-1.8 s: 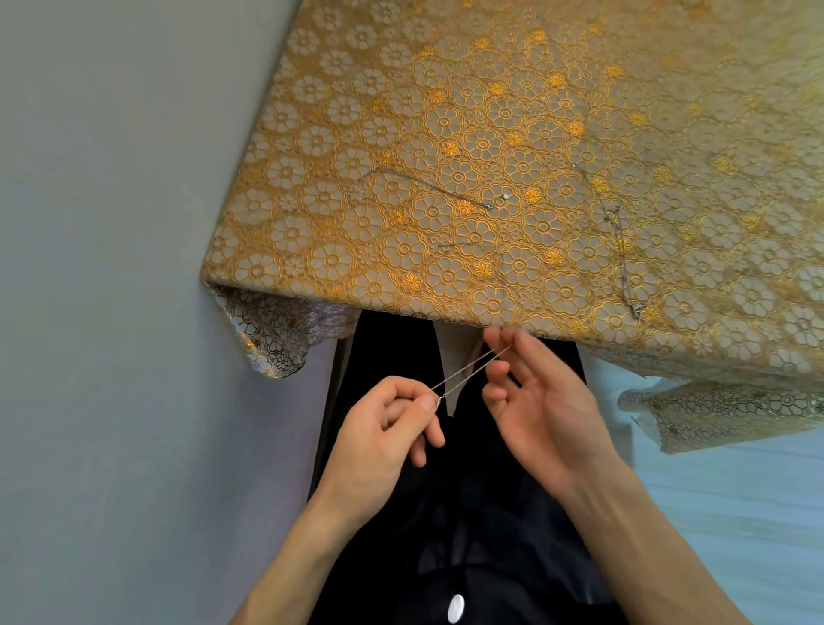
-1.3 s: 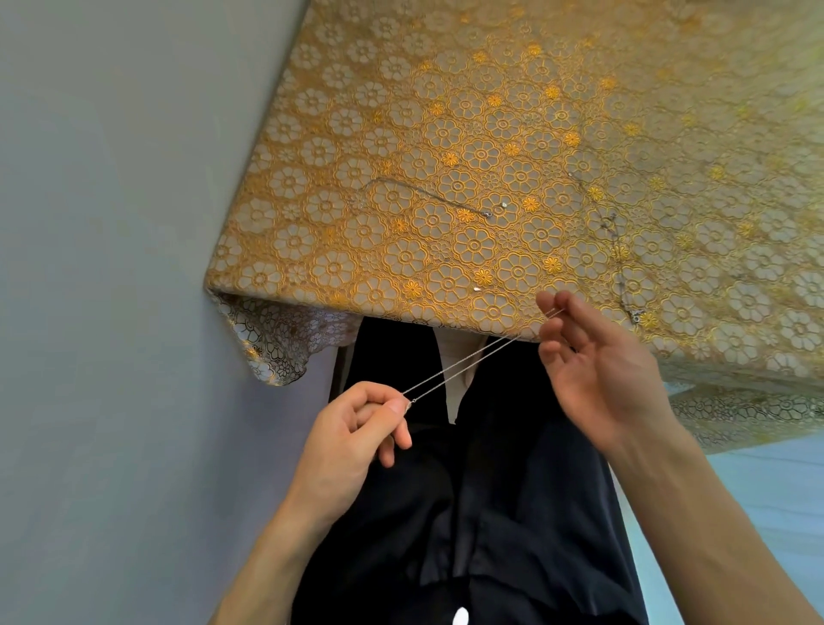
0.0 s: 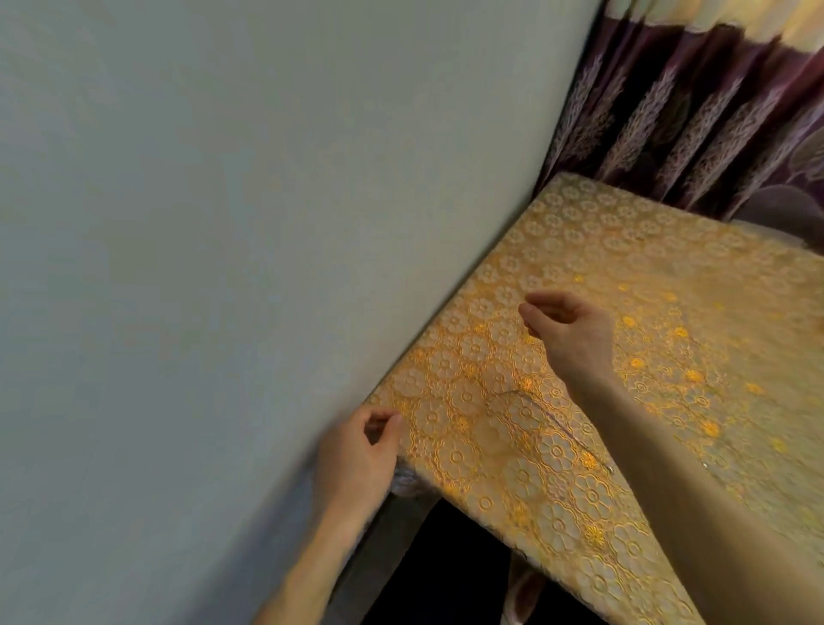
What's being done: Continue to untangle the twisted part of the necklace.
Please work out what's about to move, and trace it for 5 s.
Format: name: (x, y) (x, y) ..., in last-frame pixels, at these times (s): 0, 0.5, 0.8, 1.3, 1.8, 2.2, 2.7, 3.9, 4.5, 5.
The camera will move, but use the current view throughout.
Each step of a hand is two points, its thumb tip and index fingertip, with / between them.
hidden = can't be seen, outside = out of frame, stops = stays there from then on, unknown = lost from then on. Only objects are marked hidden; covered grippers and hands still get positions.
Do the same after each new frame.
thin necklace with oval pendant: (453, 370) (432, 361) (429, 360) (434, 359) stops
bright silver chain necklace: (558, 423) (558, 423) (558, 423) (558, 423) (558, 423) (558, 423) (544, 426) (548, 485) (552, 541) (553, 543)
left hand: (399, 414)/(400, 419) (394, 398)/(391, 403) (393, 409)/(390, 406) (390, 410)/(390, 404) (397, 424)/(391, 401) (512, 419)/(503, 376) (525, 430)/(507, 378) (527, 513)/(534, 494) outside outside
right hand: (523, 306)/(526, 296) (478, 301)/(472, 294) (470, 306)/(466, 299) (474, 312)/(470, 309) (499, 320)/(493, 308) (592, 446)/(599, 431) (610, 468)/(618, 472) (607, 585)/(600, 603) outside outside

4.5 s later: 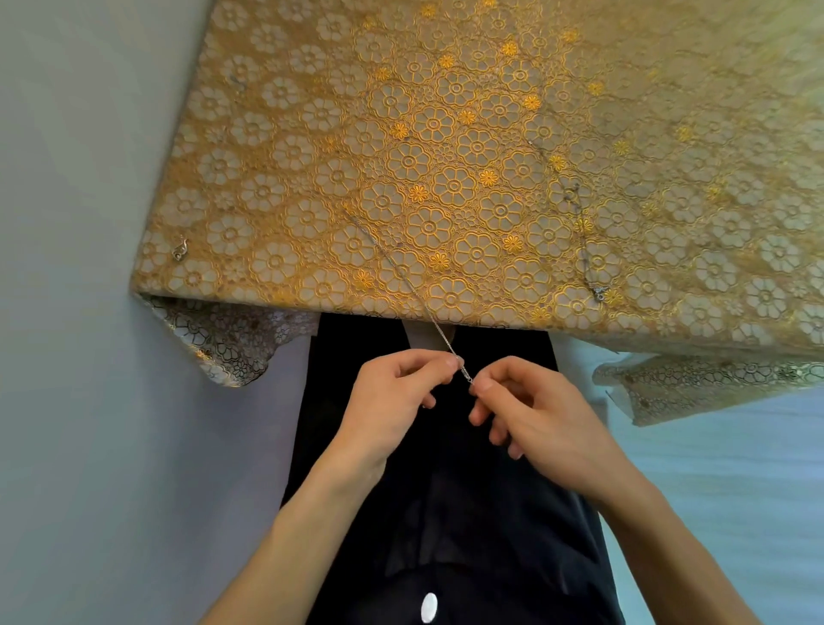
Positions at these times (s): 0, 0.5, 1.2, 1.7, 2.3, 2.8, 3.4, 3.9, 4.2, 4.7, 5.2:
bright silver chain necklace: (415, 294) (415, 296) (415, 304) (404, 325) (404, 363) (401, 358) (432, 301) (455, 185) (472, 79) outside outside
left hand: (451, 357)/(460, 361) (451, 372)/(461, 377) (442, 383)/(449, 391) (401, 362)/(411, 375) (300, 303)/(319, 315) (313, 272)/(333, 283) (345, 186)/(360, 208) outside/(410, 16) (509, 10)/(493, 32) outside outside
right hand: (476, 381)/(470, 395) (458, 387)/(456, 390) (453, 396)/(449, 403) (459, 405)/(457, 415) (512, 419)/(508, 427) (494, 406)/(495, 419) (501, 388)/(503, 405) (489, 332)/(499, 351) (493, 249)/(494, 241) outside outside

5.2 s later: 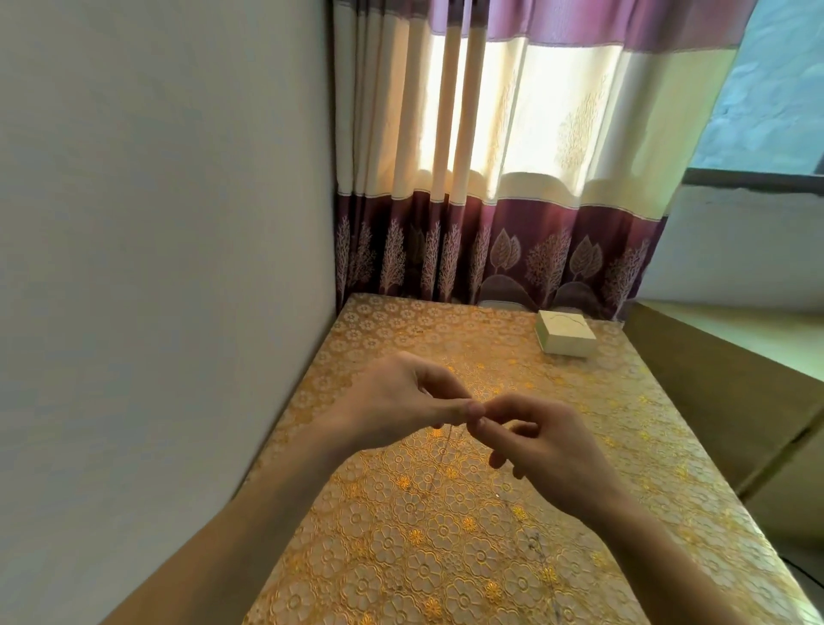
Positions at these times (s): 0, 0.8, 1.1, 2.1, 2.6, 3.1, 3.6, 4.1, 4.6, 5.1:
bright silver chain necklace: (448, 438) (482, 451) (440, 471) (329, 530) (302, 522) (292, 518) (289, 515) (287, 507) stops
left hand: (483, 410)/(474, 407) (463, 501)/(481, 518) (405, 550)/(425, 553) (252, 623)/(252, 618) (246, 609)/(240, 609) (242, 612)/(236, 607) (243, 624)/(240, 607) (394, 537)/(391, 509) (485, 559)/(474, 509) (479, 565)/(470, 522)
right hand: (473, 426)/(469, 418) (501, 395)/(489, 384) (466, 418)/(459, 401) (370, 449)/(366, 441) (335, 439)/(332, 436) (318, 437)/(316, 434) (323, 440)/(318, 437) (471, 571)/(460, 555) outside outside

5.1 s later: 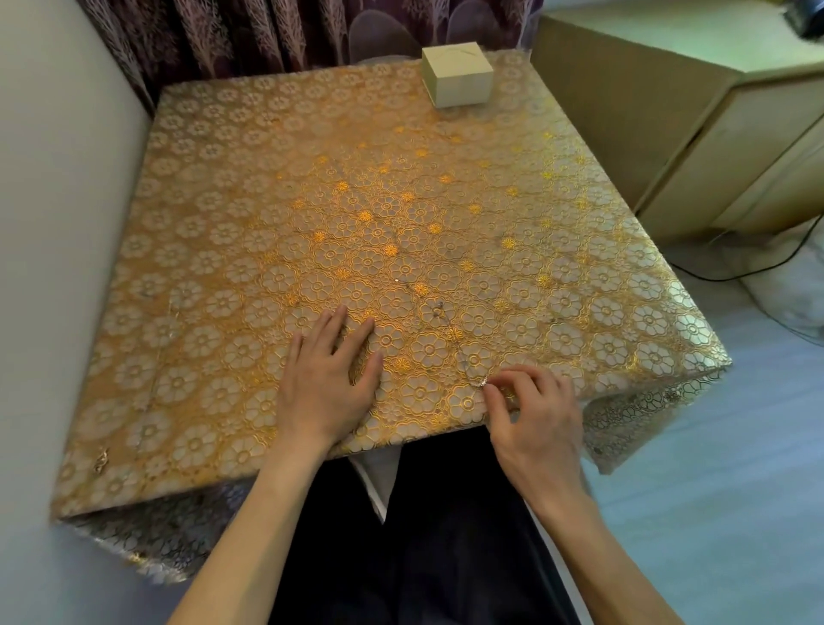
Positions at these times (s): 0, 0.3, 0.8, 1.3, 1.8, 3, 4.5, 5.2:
long dark chain necklace with charm: (420, 291) (422, 297) (445, 339) (457, 370) (420, 335) (405, 334) (383, 367) (384, 367)
left hand: (380, 350)/(369, 315) (397, 388)/(391, 363) (493, 411)/(509, 431) (501, 402)/(516, 408) (389, 350)/(406, 350) (332, 377)/(330, 387) (348, 426)/(338, 415) (356, 424)/(355, 420)
right hand: (487, 390)/(490, 386) (497, 403)/(498, 400) (535, 451)/(531, 451) (579, 483)/(579, 482) (508, 418)/(509, 418) (479, 380)/(476, 371) (369, 420)/(367, 417) (371, 423)/(367, 417)

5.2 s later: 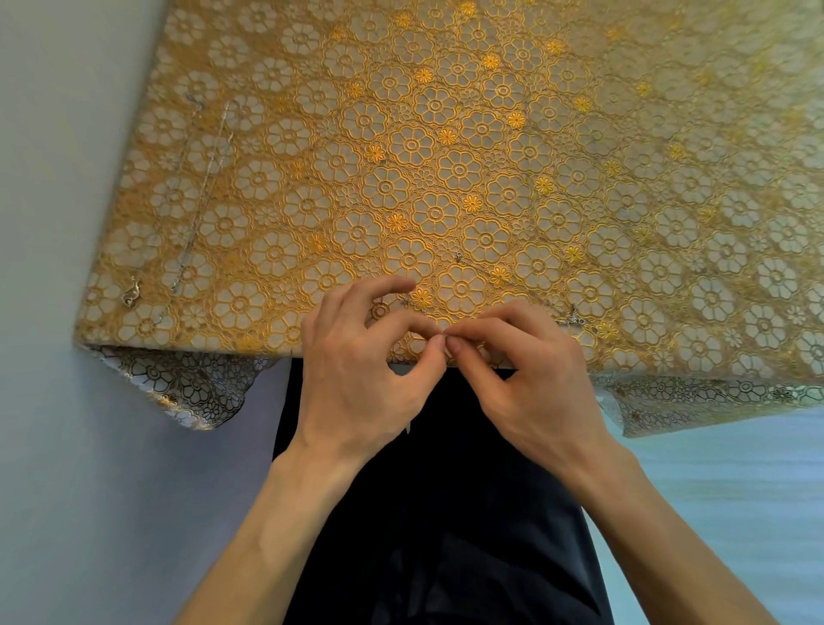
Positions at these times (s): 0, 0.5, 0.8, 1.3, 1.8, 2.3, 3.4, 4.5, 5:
left hand: (443, 336)/(439, 330) (450, 335)/(443, 331) (453, 338)/(448, 335) (453, 343)/(450, 341) (457, 349)/(455, 347) (447, 338)/(448, 335) (453, 358)/(453, 356) (451, 364)/(451, 364) (468, 372)/(467, 368)
right hand: (455, 338)/(451, 329) (458, 338)/(455, 327) (471, 343)/(473, 332) (463, 349)/(463, 350) (468, 351)/(471, 358) (478, 348)/(480, 358) (466, 358)/(460, 366) (471, 360)/(472, 373) (473, 370)/(473, 376)

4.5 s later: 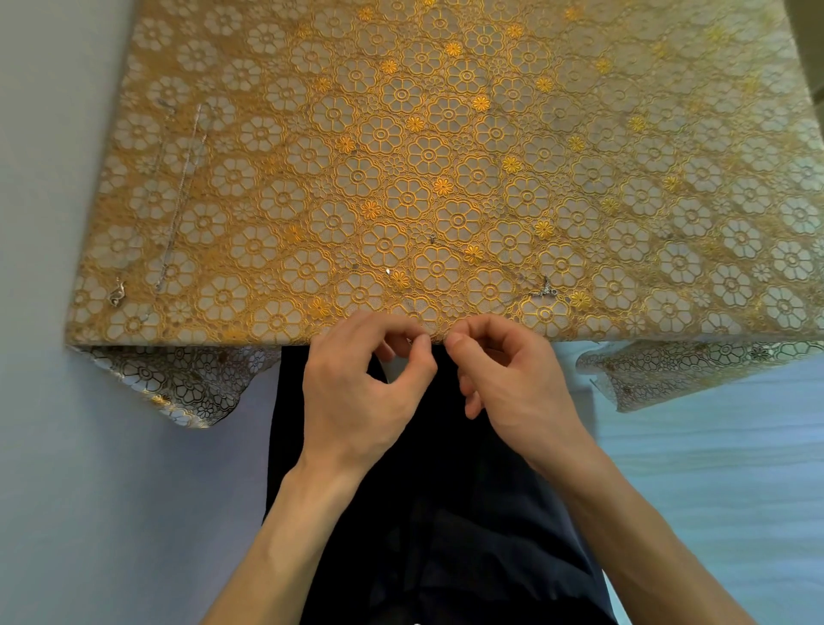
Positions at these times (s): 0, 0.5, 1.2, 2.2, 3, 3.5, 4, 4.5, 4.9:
left hand: (426, 337)/(426, 337) (443, 343)/(443, 340) (445, 345)/(442, 344) (437, 355)/(442, 349) (442, 358)/(443, 359) (449, 349)/(449, 355) (450, 353)/(451, 357) stops
right hand: (447, 334)/(448, 345) (448, 341)/(448, 348) (445, 342)/(445, 348) (450, 355)/(449, 368) (457, 355)/(458, 372) (457, 356)/(455, 370) (461, 361)/(461, 362) stops

